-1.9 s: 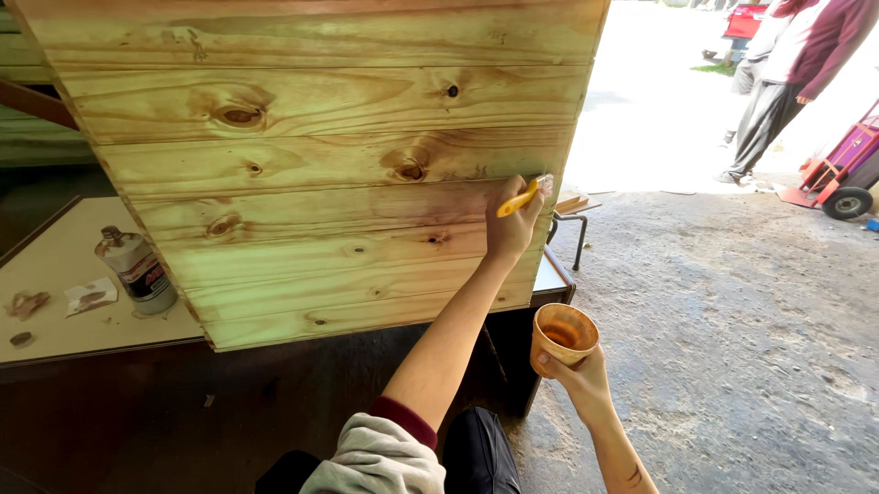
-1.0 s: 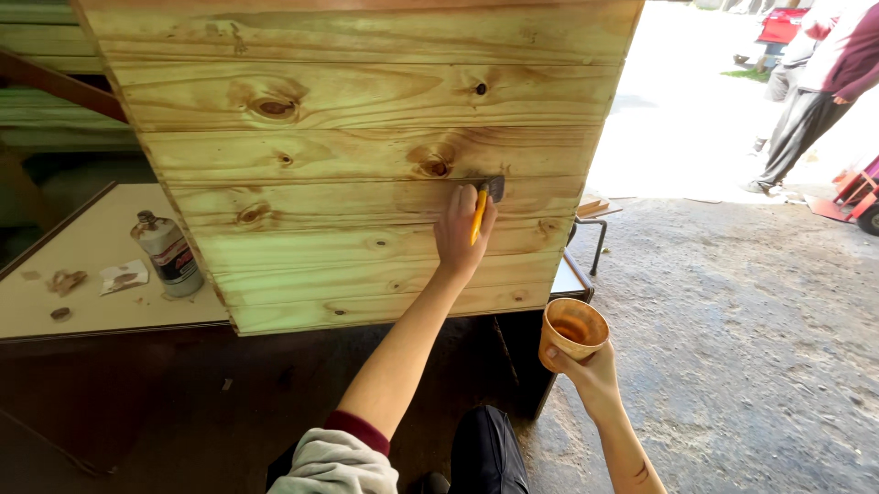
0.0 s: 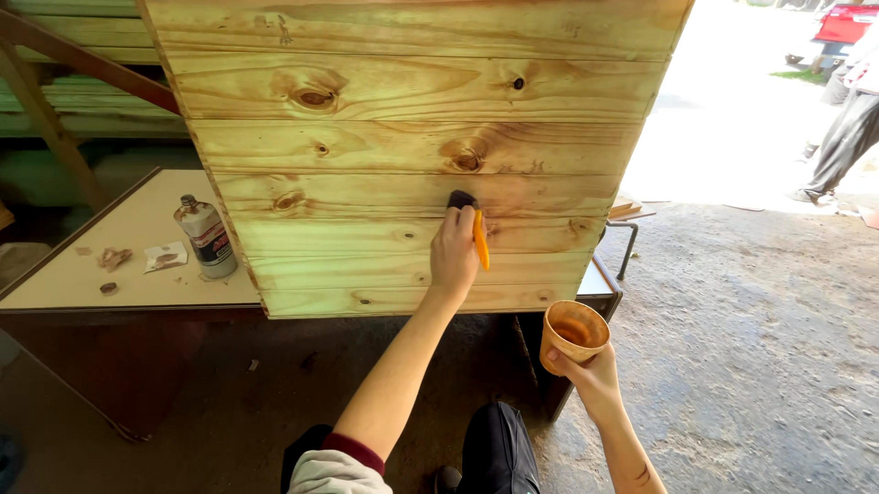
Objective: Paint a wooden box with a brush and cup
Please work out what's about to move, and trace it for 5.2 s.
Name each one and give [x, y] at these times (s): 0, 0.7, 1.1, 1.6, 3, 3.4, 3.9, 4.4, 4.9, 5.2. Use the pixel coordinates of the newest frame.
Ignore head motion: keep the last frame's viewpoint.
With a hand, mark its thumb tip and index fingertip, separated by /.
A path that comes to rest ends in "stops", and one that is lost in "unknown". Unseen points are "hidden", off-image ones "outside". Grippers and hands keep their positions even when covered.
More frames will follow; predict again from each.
yellow-handled paintbrush: [477, 225] [556, 210] [586, 211] [554, 206] [496, 220] [561, 212] [606, 214] [560, 211] [460, 217] [394, 222]
orange plastic cup: [574, 336] [596, 342] [609, 347] [608, 344] [607, 314] [628, 321] [658, 327] [647, 325] [597, 313] [579, 311]
left hand: [482, 218]/[472, 221] [569, 207]/[552, 219] [599, 207]/[579, 223] [560, 204]/[547, 214] [504, 213]/[498, 214] [571, 211]/[562, 211] [618, 213]/[607, 208] [566, 209]/[560, 206] [467, 209]/[460, 204] [402, 214]/[394, 209]
right hand: [547, 350]/[556, 319] [568, 357]/[577, 328] [580, 359]/[587, 332] [580, 356]/[589, 330] [570, 327]/[594, 296] [592, 333]/[618, 301] [619, 338]/[647, 306] [609, 338]/[635, 305] [560, 327]/[581, 295] [541, 327]/[563, 295]

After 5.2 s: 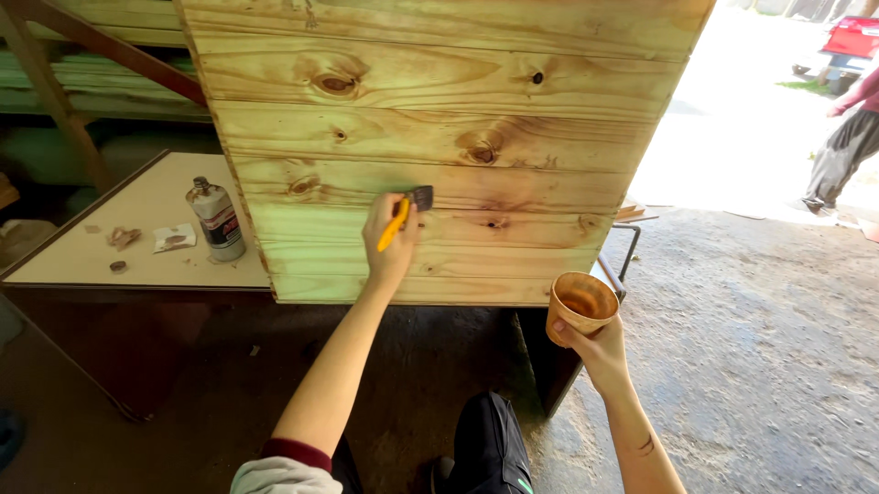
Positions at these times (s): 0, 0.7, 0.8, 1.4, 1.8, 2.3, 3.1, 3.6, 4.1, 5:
yellow-handled paintbrush: [404, 213] [337, 219] [355, 215] [451, 214] [500, 216] [429, 209] [278, 211] [304, 252] [373, 319] [406, 348]
orange plastic cup: [582, 307] [551, 311] [550, 310] [550, 313] [551, 315] [547, 316] [489, 298] [437, 319] [418, 363] [418, 366]
left hand: [411, 205]/[404, 200] [344, 205]/[336, 202] [362, 203]/[353, 200] [462, 203]/[450, 198] [513, 208]/[503, 200] [440, 200]/[432, 190] [298, 198]/[284, 192] [344, 253]/[333, 239] [398, 337]/[396, 322] [414, 368]/[390, 370]
right hand: [545, 322]/[568, 291] [518, 326]/[540, 292] [516, 325]/[538, 293] [515, 328]/[538, 295] [516, 330]/[538, 297] [514, 333]/[535, 301] [462, 320]/[480, 282] [413, 349]/[428, 306] [396, 399]/[413, 335] [391, 402]/[405, 343]

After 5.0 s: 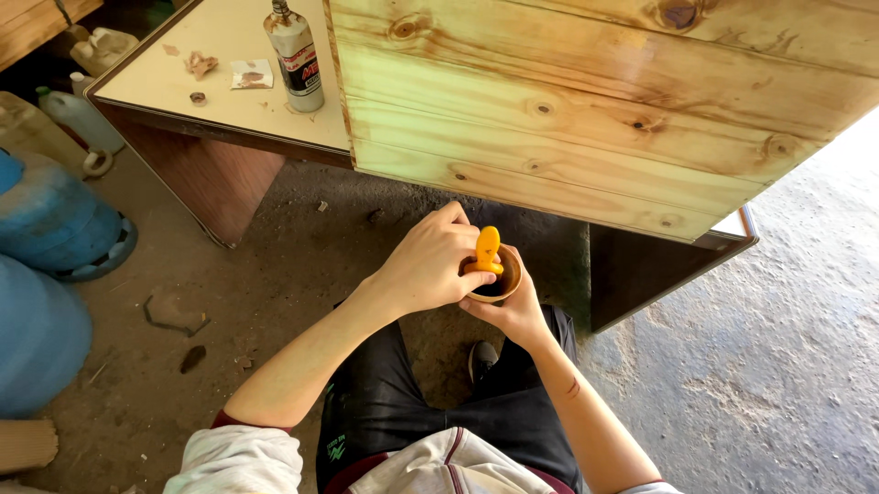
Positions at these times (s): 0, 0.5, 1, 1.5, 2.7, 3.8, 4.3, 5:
yellow-handled paintbrush: [486, 257] [473, 239] [470, 244] [426, 208] [456, 120] [337, 97] [309, 106] [445, 118]
orange plastic cup: [493, 274] [484, 276] [481, 266] [487, 246] [507, 275] [506, 284] [509, 290] [513, 299]
left hand: [491, 280]/[465, 275] [486, 256]/[470, 248] [478, 250]/[480, 238] [457, 222]/[458, 201] [489, 115]/[472, 102] [363, 80]/[338, 73] [329, 85]/[312, 85] [455, 101]/[446, 112]
right hand: [458, 304]/[483, 247] [456, 306]/[477, 250] [452, 295]/[474, 238] [459, 274]/[481, 227] [475, 300]/[500, 258] [477, 308]/[500, 268] [480, 313]/[503, 274] [488, 318]/[504, 279]

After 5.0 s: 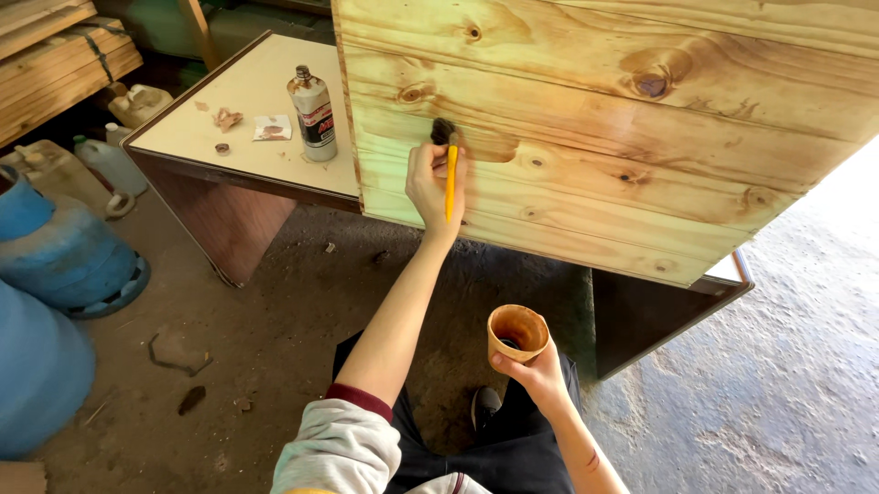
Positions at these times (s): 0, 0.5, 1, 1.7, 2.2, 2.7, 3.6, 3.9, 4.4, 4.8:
yellow-handled paintbrush: [450, 165] [495, 177] [491, 171] [468, 165] [382, 154] [338, 152] [409, 159] [450, 165] [503, 173] [443, 152]
orange plastic cup: [516, 336] [520, 338] [520, 341] [518, 338] [518, 324] [533, 255] [545, 244] [551, 256] [593, 253] [593, 263]
left hand: [460, 150]/[452, 159] [517, 164]/[507, 155] [517, 161]/[511, 150] [493, 161]/[482, 146] [404, 143]/[388, 130] [353, 140]/[340, 124] [427, 150]/[420, 136] [469, 158]/[464, 142] [524, 168]/[520, 149] [458, 148]/[453, 130]
right hand: [492, 355]/[508, 316] [494, 358]/[511, 320] [496, 360]/[515, 321] [494, 360]/[511, 321] [489, 348]/[511, 305] [498, 281]/[525, 238] [510, 271]/[536, 227] [516, 281]/[542, 237] [556, 272]/[589, 231] [556, 281]/[588, 245]

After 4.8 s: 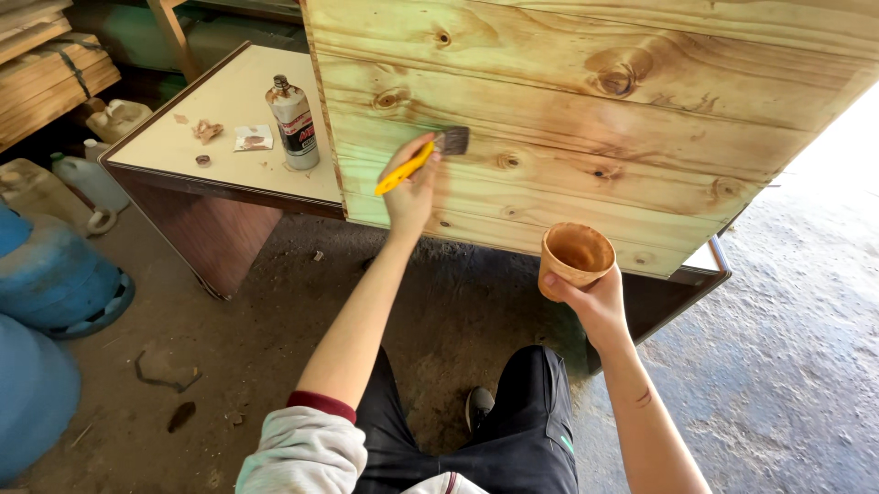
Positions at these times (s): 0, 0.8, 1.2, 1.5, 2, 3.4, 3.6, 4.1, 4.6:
yellow-handled paintbrush: [423, 156] [345, 164] [408, 167] [448, 170] [499, 186] [314, 172] [314, 175] [382, 176] [449, 182]
orange plastic cup: [574, 259] [555, 267] [555, 268] [557, 270] [565, 279] [551, 289] [549, 289] [551, 292] [556, 295]
left hand: [438, 152]/[432, 135] [356, 155]/[348, 137] [421, 159]/[417, 143] [460, 163]/[458, 148] [515, 176]/[518, 161] [325, 164]/[317, 148] [323, 166]/[316, 151] [388, 167]/[388, 153] [459, 176]/[458, 160]
right hand: [538, 279]/[568, 242] [521, 290]/[547, 250] [519, 289]/[545, 249] [523, 289]/[549, 251] [530, 296]/[558, 259] [519, 308]/[544, 269] [517, 310]/[542, 270] [519, 310]/[543, 272] [523, 311]/[549, 275]

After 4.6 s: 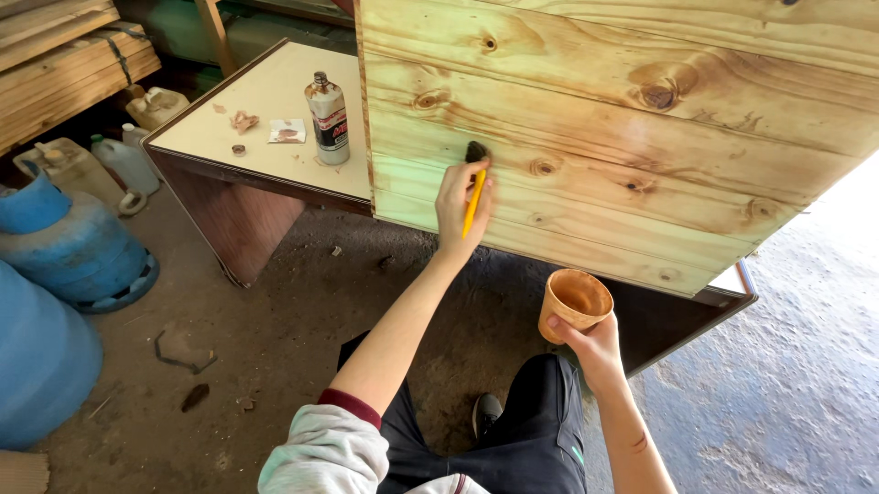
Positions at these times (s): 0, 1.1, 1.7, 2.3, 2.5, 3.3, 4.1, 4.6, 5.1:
yellow-handled paintbrush: [477, 185] [468, 175] [365, 171] [406, 182] [436, 190] [534, 214] [415, 181] [349, 182] [392, 179]
orange plastic cup: [575, 305] [585, 313] [575, 313] [570, 316] [571, 317] [586, 322] [578, 321] [568, 318] [568, 320]
left hand: [487, 179]/[487, 164] [487, 169]/[484, 155] [378, 163]/[372, 148] [415, 177]/[413, 164] [446, 184]/[443, 172] [550, 209]/[551, 194] [427, 175]/[424, 160] [359, 174]/[353, 160] [400, 171]/[397, 157]
right hand: [542, 318]/[569, 284] [553, 323]/[581, 292] [542, 324]/[569, 294] [538, 326]/[564, 295] [538, 328]/[563, 297] [552, 331]/[581, 301] [545, 332]/[571, 301] [535, 330]/[560, 299] [536, 332]/[561, 300]

